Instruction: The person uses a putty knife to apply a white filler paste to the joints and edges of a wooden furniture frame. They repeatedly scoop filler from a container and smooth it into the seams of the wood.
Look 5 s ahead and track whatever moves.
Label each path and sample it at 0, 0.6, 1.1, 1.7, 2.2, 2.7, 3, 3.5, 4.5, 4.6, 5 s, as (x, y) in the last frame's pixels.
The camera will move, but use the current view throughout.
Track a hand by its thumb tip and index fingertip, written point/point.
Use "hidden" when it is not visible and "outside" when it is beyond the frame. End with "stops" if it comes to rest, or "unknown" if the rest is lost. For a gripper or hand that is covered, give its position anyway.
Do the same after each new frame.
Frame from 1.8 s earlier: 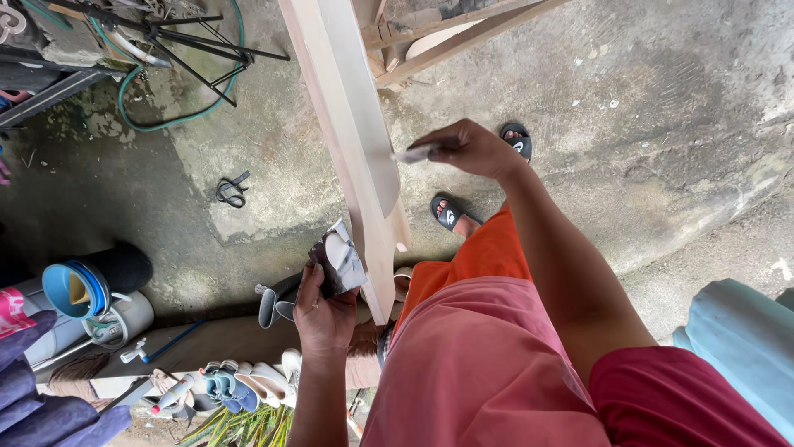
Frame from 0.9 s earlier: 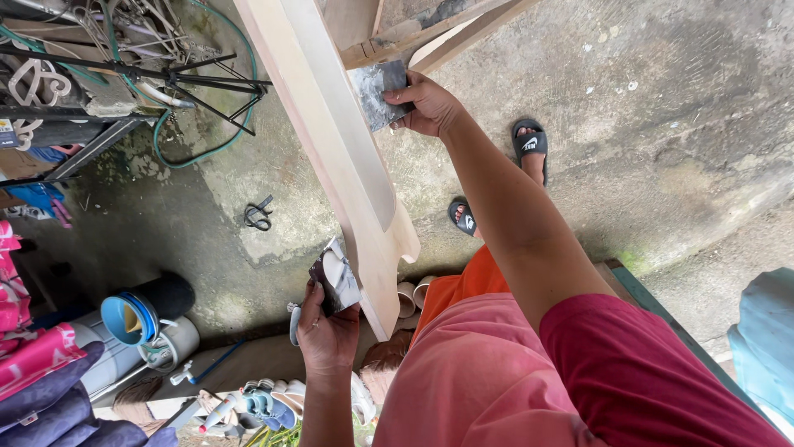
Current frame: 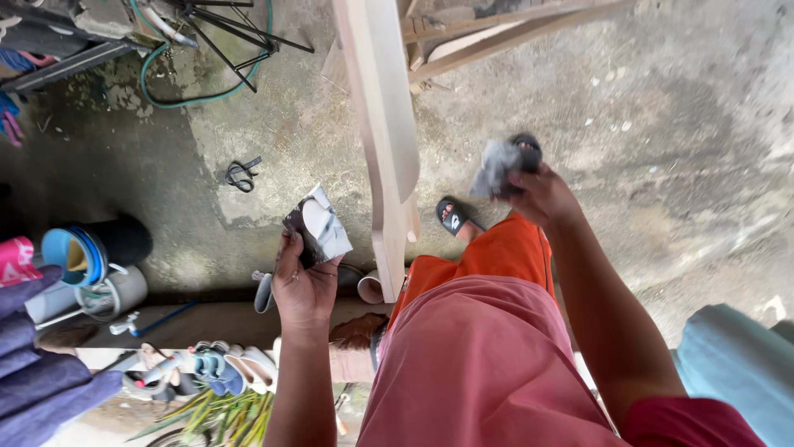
metal scraper with blob of white filler: (316, 227) (462, 184) (790, 59) outside outside outside outside outside outside outside outside
flat metal putty scraper: (501, 170) (566, 170) outside outside outside outside outside outside outside outside outside
left hand: (298, 238)/(298, 226) (443, 189)/(442, 184) (754, 62)/(761, 48) outside outside outside outside outside outside outside outside
right hand: (509, 176)/(506, 161) (573, 202)/(565, 164) outside outside outside outside outside outside outside outside outside

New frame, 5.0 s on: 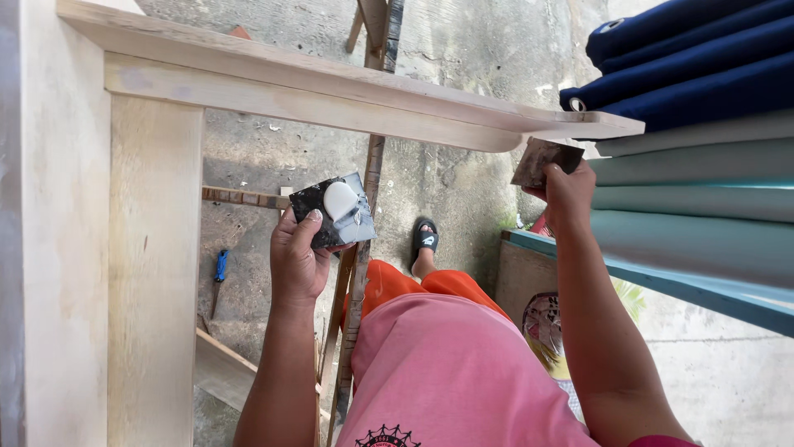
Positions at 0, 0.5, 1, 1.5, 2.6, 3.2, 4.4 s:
metal scraper with blob of white filler: (333, 212) (330, 212) (321, 214) (326, 223) (348, 213) (326, 213) (356, 213)
flat metal putty scraper: (546, 164) (540, 158) (537, 143) (506, 137) (539, 167) (537, 158) (533, 146)
left hand: (318, 210)/(318, 201) (316, 211)/(316, 202) (307, 213)/(307, 205) (310, 222)/(310, 214) (333, 213)/(333, 200) (311, 213)/(311, 200) (342, 213)/(348, 200)
right hand: (546, 162)/(552, 158) (540, 157)/(546, 150) (532, 147)/(521, 147) (501, 150)/(506, 134) (543, 161)/(546, 161) (543, 160)/(538, 158) (532, 151)/(532, 139)

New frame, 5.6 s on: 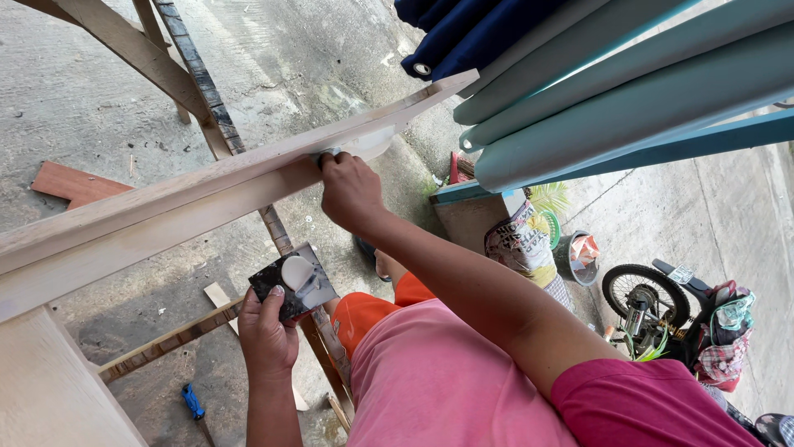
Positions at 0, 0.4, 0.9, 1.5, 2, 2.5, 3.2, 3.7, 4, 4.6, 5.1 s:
metal scraper with blob of white filler: (293, 283) (275, 277) (285, 262) (288, 261) (274, 257) (263, 260) (274, 280) (267, 284) (275, 282) (282, 294) (253, 304)
flat metal putty scraper: (326, 156) (335, 230) (323, 251) (323, 275) (328, 288) (390, 170) (392, 149) (365, 145) (350, 146) (244, 185) (202, 295)
left hand: (280, 290)/(278, 278) (263, 282)/(259, 274) (260, 273)/(269, 260) (259, 267)/(275, 260) (238, 261)/(263, 261) (230, 266)/(237, 258) (245, 286)/(252, 280) (239, 291)/(245, 282) (248, 291)/(254, 282) (255, 298)/(256, 283) (225, 312)/(235, 296)
right hand: (339, 182)/(326, 163) (345, 233)/(319, 237) (350, 248)/(316, 250) (347, 261)/(309, 272) (353, 271)/(325, 280) (391, 162)/(395, 164) (392, 145)/(390, 143) (369, 153)/(370, 158) (353, 156)/(356, 160) (250, 207)/(247, 180) (229, 287)/(194, 293)

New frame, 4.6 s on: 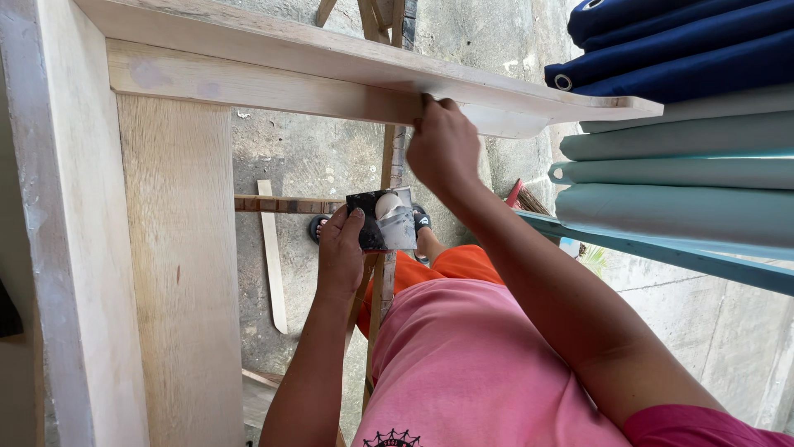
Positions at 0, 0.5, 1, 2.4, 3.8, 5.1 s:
metal scraper with blob of white filler: (381, 220) (364, 214) (385, 208) (387, 183) (366, 178) (353, 215)
flat metal putty scraper: (426, 104) (391, 177) (441, 202) (463, 187) (498, 133) (407, 100)
left hand: (359, 211)/(363, 198) (342, 207)/(350, 199) (358, 204)/(374, 203) (359, 173)/(370, 191) (328, 181)/(341, 177) (324, 217)/(328, 223)
right hand: (422, 126)/(426, 102) (413, 183)/(388, 171) (456, 209)/(439, 199) (471, 183)/(471, 181) (501, 126)/(499, 126) (406, 130)/(391, 113)

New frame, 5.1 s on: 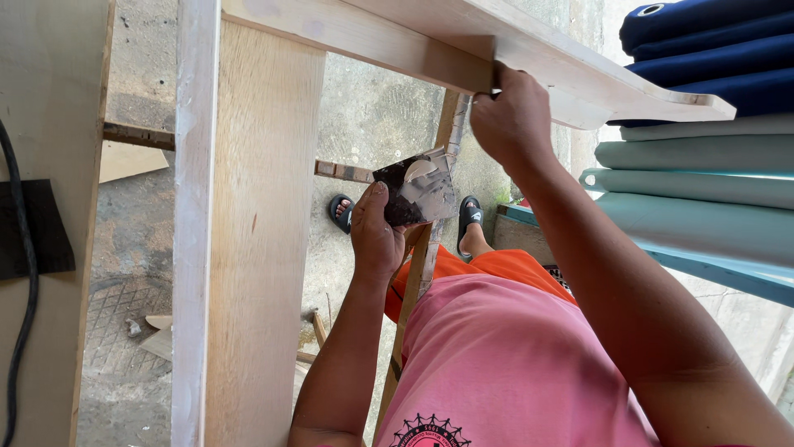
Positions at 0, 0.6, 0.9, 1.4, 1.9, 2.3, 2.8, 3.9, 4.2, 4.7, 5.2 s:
metal scraper with blob of white filler: (416, 187) (407, 200) (384, 221) (402, 200) (402, 211) (396, 209) (395, 213) (379, 228) (368, 237) (378, 219) (394, 210)
flat metal putty scraper: (495, 72) (350, 27) (277, 24) (637, 154) (619, 138) (596, 125) (534, 87) (334, 32) (242, 32) (462, 79) (588, 131)
left hand: (385, 187)/(390, 193) (376, 193)/(384, 194) (368, 204)/(371, 194) (367, 199)/(382, 200) (366, 210)/(378, 215) (360, 209)/(374, 210) (365, 218)/(366, 225) (351, 224)/(352, 218) (346, 229)/(347, 224) (347, 225)/(342, 214) (356, 212)/(370, 211)
right hand: (491, 103)/(471, 85) (348, 64)/(356, 54) (288, 52)/(297, 53) (629, 163)/(633, 155) (620, 151)/(614, 149) (597, 140)/(589, 137) (530, 116)/(524, 88) (328, 83)/(357, 15) (268, 67)/(272, 17) (474, 118)/(463, 89) (593, 150)/(586, 150)

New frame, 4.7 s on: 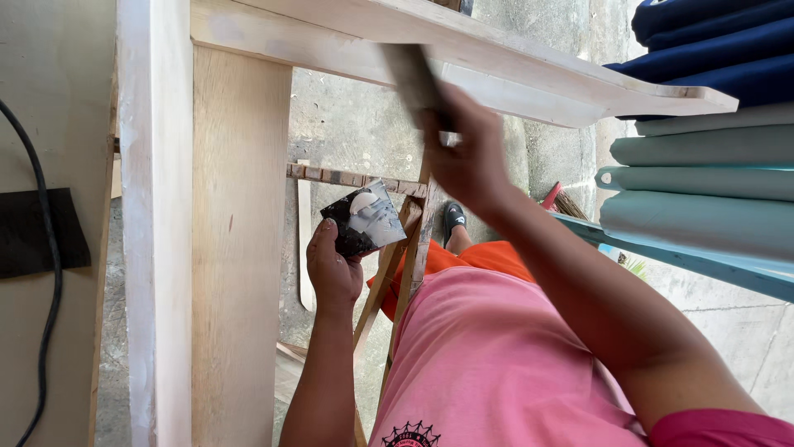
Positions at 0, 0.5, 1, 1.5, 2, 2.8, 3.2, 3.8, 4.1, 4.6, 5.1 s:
metal scraper with blob of white filler: (363, 220) (378, 211) (368, 214) (362, 219) (360, 218) (366, 219) (367, 222) (365, 227) (363, 232) (355, 210) (380, 201)
flat metal putty scraper: (414, 82) (577, 127) (533, 106) (423, 75) (461, 101) (430, 76) (368, 68) (301, 56) (266, 57) (416, 118) (445, 198)
left hand: (332, 226)/(330, 215) (341, 214)/(354, 212) (334, 216)/(347, 213) (335, 225)/(340, 216) (331, 223)/(340, 217) (337, 225)/(343, 217) (336, 227)/(341, 216) (335, 227)/(343, 219) (332, 232)/(340, 226) (321, 215)/(334, 213) (344, 209)/(355, 201)
right hand: (431, 119)/(415, 91) (582, 146)/(576, 147) (533, 128)/(538, 93) (423, 118)/(429, 65) (475, 132)/(457, 89) (430, 110)/(432, 67) (376, 116)/(379, 58) (315, 111)/(315, 41) (287, 101)/(280, 32) (431, 142)/(439, 144) (468, 204)/(438, 202)

